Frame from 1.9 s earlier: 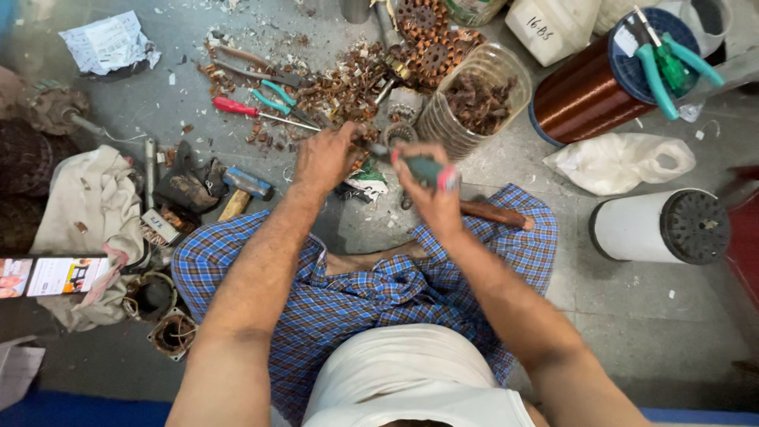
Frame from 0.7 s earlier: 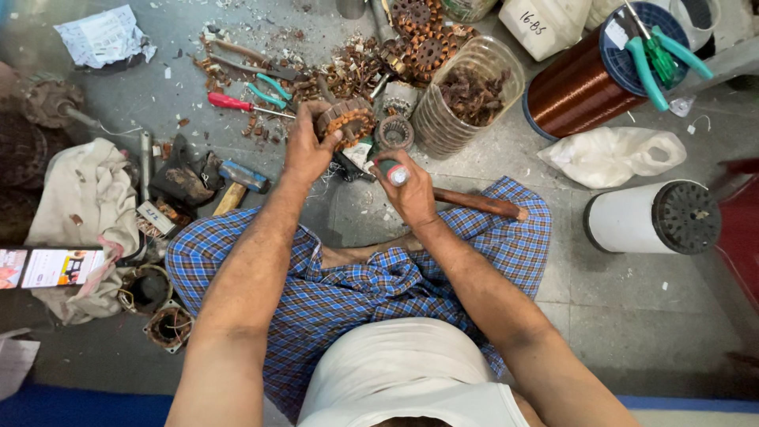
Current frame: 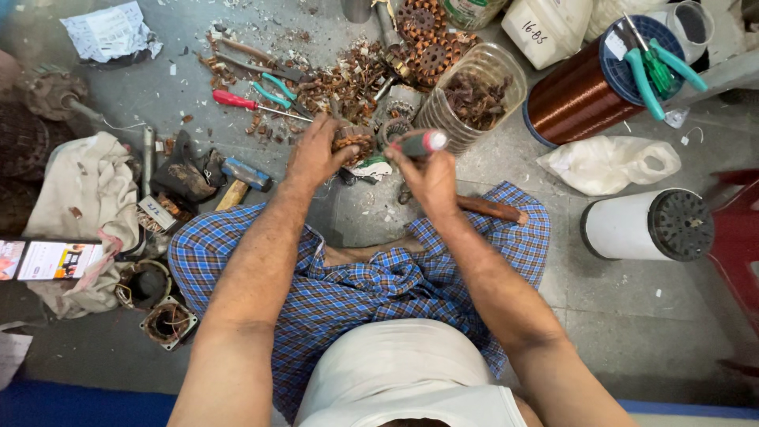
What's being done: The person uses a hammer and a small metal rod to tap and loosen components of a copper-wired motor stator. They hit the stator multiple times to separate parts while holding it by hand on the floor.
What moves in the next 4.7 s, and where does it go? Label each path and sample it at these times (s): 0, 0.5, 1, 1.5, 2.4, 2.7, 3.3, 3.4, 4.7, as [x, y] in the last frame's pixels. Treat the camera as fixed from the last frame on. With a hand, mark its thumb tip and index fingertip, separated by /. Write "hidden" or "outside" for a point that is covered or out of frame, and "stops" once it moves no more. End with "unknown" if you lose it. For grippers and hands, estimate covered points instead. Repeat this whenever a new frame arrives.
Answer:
chisel with green and red handle: [401, 146] [387, 105] [390, 162] [393, 192] [378, 199] [378, 197] [386, 207] [388, 206] [379, 206]
left hand: [358, 153]/[339, 122] [357, 153]/[347, 124] [361, 149]/[352, 125] stops
right hand: [390, 149]/[400, 137] [372, 112]/[388, 97] [379, 170]/[386, 152] [383, 198]/[387, 188] [367, 204]/[370, 195] [372, 210]/[371, 197] [386, 221]/[375, 210] [385, 220]/[376, 209] [374, 216]/[372, 212]

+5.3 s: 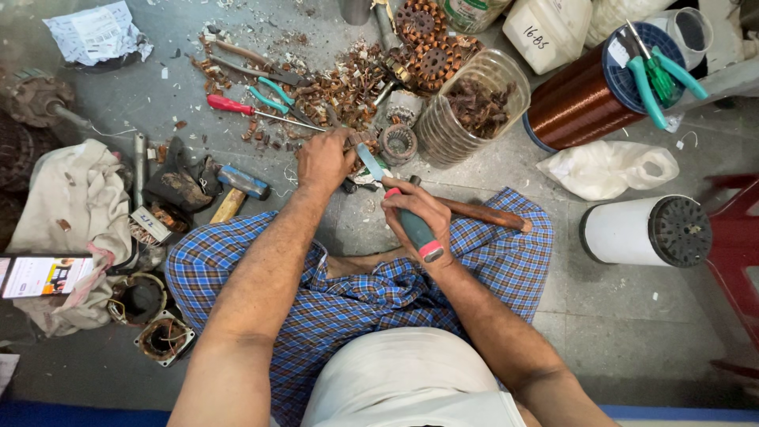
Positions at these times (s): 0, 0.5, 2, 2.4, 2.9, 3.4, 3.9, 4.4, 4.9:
chisel with green and red handle: [396, 199] [397, 189] [384, 116] [355, 107] [341, 100] [349, 107] [351, 111] [349, 110] [347, 107]
wooden-handled ball-peen hammer: [463, 210] [463, 210] [463, 210] [463, 210] [457, 209] [499, 73] [492, 91] [474, 166] [466, 198]
left hand: [354, 155]/[347, 133] [356, 156]/[348, 133] [374, 155]/[360, 145] [359, 136]/[345, 134] [359, 134]/[344, 133] [365, 138]/[336, 141] [365, 134]/[338, 137] [365, 137]/[338, 141] [363, 138]/[338, 132]
right hand: [382, 207]/[383, 200] [384, 199]/[384, 190] [371, 138]/[371, 120] [361, 131]/[362, 104] [442, 207]/[437, 198] [474, 111]/[489, 46] [503, 108]/[501, 77] [464, 135]/[460, 85] [452, 194]/[429, 172]

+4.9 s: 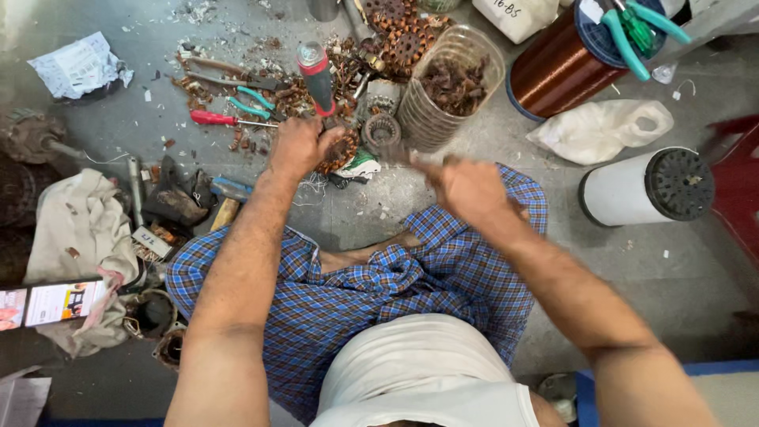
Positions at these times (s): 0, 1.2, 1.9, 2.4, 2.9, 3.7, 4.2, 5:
chisel with green and red handle: [324, 103] [387, 181] [375, 174] [393, 124] [390, 124] [370, 104] [369, 99] [362, 100]
left hand: [343, 132]/[320, 130] [330, 154]/[332, 116] [339, 150]/[333, 122] [341, 145]/[337, 137] [321, 118]/[310, 108] [331, 143]/[345, 130] stops
right hand: [435, 177]/[410, 157] [382, 196]/[388, 178] [366, 181]/[372, 165] [390, 127]/[402, 113] [386, 123]/[398, 107] [361, 106]/[375, 80] [361, 97]/[373, 71] [353, 100]/[365, 74]

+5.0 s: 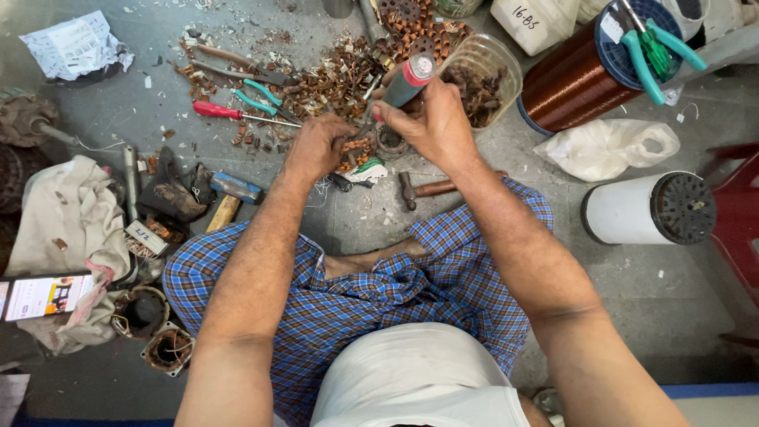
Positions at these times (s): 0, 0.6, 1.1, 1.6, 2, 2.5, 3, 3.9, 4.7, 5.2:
chisel with green and red handle: [385, 107] [388, 101] [380, 103] [354, 106] [353, 102] [346, 104] [344, 99] [349, 96] [352, 107] [342, 107]
wooden-handled ball-peen hammer: [448, 186] [448, 186] [448, 186] [448, 186] [448, 186] [448, 186] [450, 186] hidden hidden [459, 207]
left hand: [344, 143]/[357, 132] [339, 140]/[355, 133] [337, 147]/[354, 132] [357, 138]/[340, 137] [359, 141]/[335, 136] [359, 134]/[334, 138] [360, 132]/[335, 134] [361, 133]/[336, 130] [360, 138]/[337, 132] [359, 139]/[329, 134]
right hand: [376, 107]/[389, 80] [377, 100]/[393, 72] [367, 108]/[388, 76] [345, 115]/[365, 75] [341, 116]/[357, 72] [400, 169]/[400, 153] [451, 188]/[450, 178] [499, 80]/[509, 19] [530, 65]/[524, 54] [442, 205]/[427, 187]

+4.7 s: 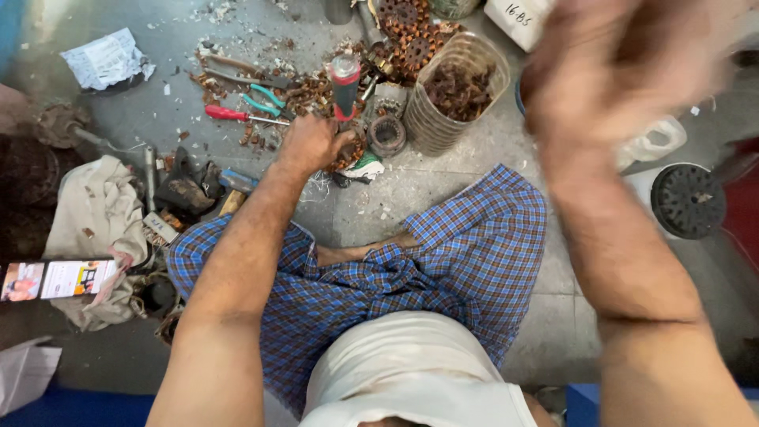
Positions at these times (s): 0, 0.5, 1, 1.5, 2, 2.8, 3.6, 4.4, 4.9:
chisel with green and red handle: [345, 107] [335, 107] [357, 135] [386, 180] [380, 170] [390, 112] [377, 95] [363, 95] [338, 94]
wooden-handled ball-peen hammer: hidden [445, 200] [430, 175] stops
left hand: [353, 136]/[332, 132] [351, 138]/[325, 134] [331, 147]/[337, 130] [334, 155]/[338, 120] [339, 147]/[333, 116] [327, 124]/[331, 105] [326, 153]/[346, 131] [324, 148]/[346, 130] [355, 139]/[339, 125]
right hand: [482, 52]/[475, 42] [433, 200]/[419, 183] [342, 150]/[347, 127] [379, 192]/[388, 173] [372, 180]/[379, 165] [385, 113]/[399, 88] [371, 87]/[386, 63] [352, 97]/[371, 71] [322, 106]/[341, 62]

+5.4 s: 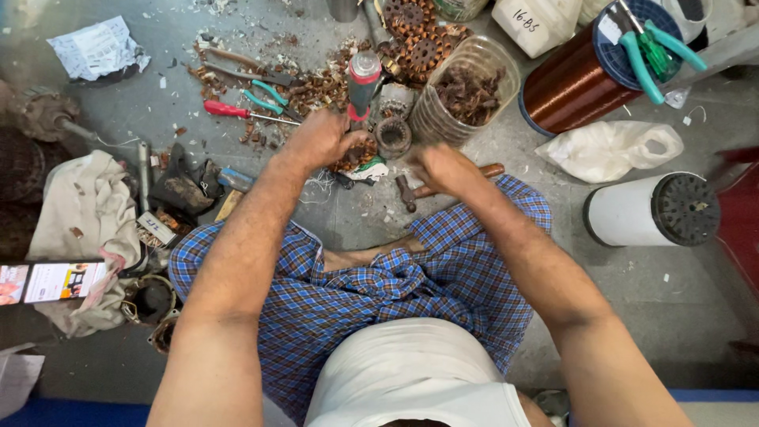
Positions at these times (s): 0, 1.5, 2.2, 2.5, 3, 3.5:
chisel with green and red handle: [358, 108] [355, 114] [341, 113] [348, 107] [351, 134] [400, 188]
wooden-handled ball-peen hammer: [448, 184] hidden [478, 109] [455, 203] [451, 182] [451, 182]
left hand: [367, 139]/[344, 133] [365, 141]/[341, 136] [361, 140]/[345, 123] [361, 143]/[338, 138] [349, 154]/[342, 144] [353, 161]/[358, 132]
right hand: [416, 172]/[410, 160] [550, 89]/[544, 27] [475, 135]/[463, 98] [448, 196]/[431, 185] [351, 148]/[358, 117] [387, 194]/[402, 184]

